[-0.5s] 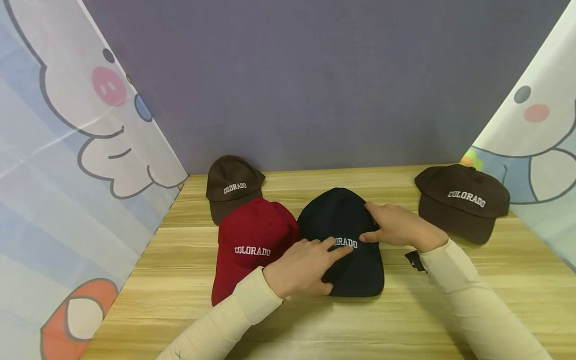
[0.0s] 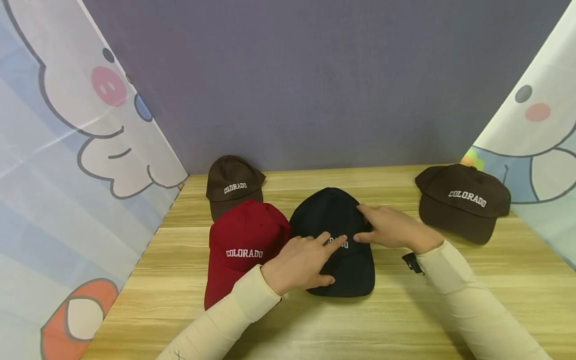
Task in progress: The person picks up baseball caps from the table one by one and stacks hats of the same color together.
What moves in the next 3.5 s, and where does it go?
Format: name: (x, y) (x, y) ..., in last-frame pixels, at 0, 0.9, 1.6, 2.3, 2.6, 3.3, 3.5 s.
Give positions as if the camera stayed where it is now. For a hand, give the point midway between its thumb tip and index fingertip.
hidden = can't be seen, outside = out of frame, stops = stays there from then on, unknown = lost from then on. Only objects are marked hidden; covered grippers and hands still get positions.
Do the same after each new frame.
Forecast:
brown Colorado baseball cap: (464, 202) (457, 202) (434, 213) (405, 231) (401, 236) stops
left hand: (341, 265) (339, 266) (338, 265) (329, 264) (327, 265) (326, 259) (322, 246)
right hand: (358, 224) (459, 185) (449, 198) (409, 217) (404, 223) stops

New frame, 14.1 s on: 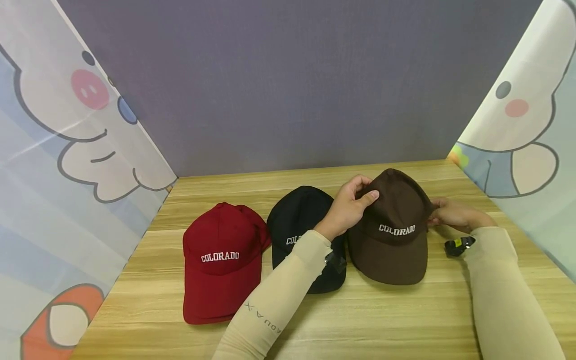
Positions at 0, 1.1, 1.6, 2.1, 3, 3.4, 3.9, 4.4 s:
left hand: (382, 192) (378, 194) (391, 200) (400, 214) (409, 230) stops

